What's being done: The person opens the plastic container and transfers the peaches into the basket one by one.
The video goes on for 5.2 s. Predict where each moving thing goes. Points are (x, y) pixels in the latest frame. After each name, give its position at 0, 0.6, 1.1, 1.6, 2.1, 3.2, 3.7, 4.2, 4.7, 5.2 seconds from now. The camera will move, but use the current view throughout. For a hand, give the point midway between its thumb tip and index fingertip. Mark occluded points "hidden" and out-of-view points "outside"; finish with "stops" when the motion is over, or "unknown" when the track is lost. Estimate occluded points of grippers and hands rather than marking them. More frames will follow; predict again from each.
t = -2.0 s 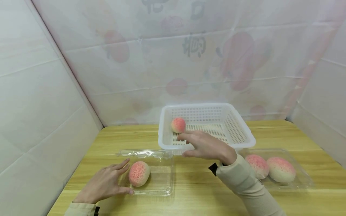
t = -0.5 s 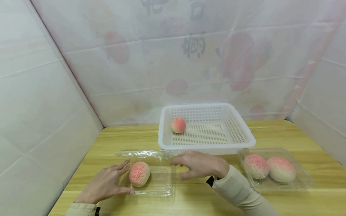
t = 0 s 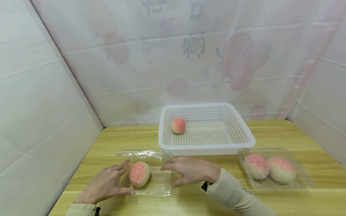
pink and cream peach: (139, 174) (139, 174) (139, 174) (138, 175) (139, 176) (146, 177) (147, 178) (147, 178) (150, 177) (154, 177)
right hand: (172, 180) (158, 180) (150, 181) (144, 179) (141, 180) (146, 183) (148, 186) (147, 184) (151, 182) (154, 182)

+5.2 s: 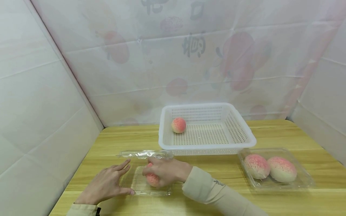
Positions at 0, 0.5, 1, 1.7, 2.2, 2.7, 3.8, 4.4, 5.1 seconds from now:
pink and cream peach: (154, 177) (157, 177) (159, 178) (163, 178) (165, 181) (169, 183) (182, 176) (185, 160) (185, 146)
right hand: (155, 182) (158, 184) (160, 184) (164, 186) (167, 189) (174, 191) (188, 186) (190, 169) (189, 151)

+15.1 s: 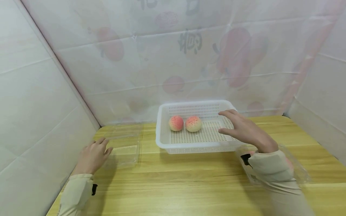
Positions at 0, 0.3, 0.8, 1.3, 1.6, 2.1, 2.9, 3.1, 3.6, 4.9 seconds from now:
left hand: (114, 147) (123, 145) (142, 144) (166, 154) (175, 157) (203, 169) (235, 179) (244, 181) (266, 182) (273, 179)
right hand: (224, 122) (235, 125) (247, 131) (256, 136) (260, 139) (264, 144) (269, 150) (269, 152) (270, 155) (286, 164)

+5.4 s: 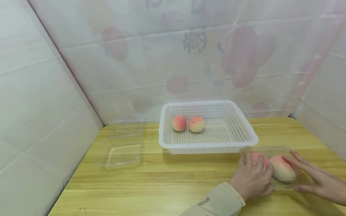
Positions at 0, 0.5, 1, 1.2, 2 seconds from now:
left hand: (279, 179) (281, 174) (285, 172) stops
right hand: (296, 171) (298, 170) (297, 167) (299, 167) (295, 164)

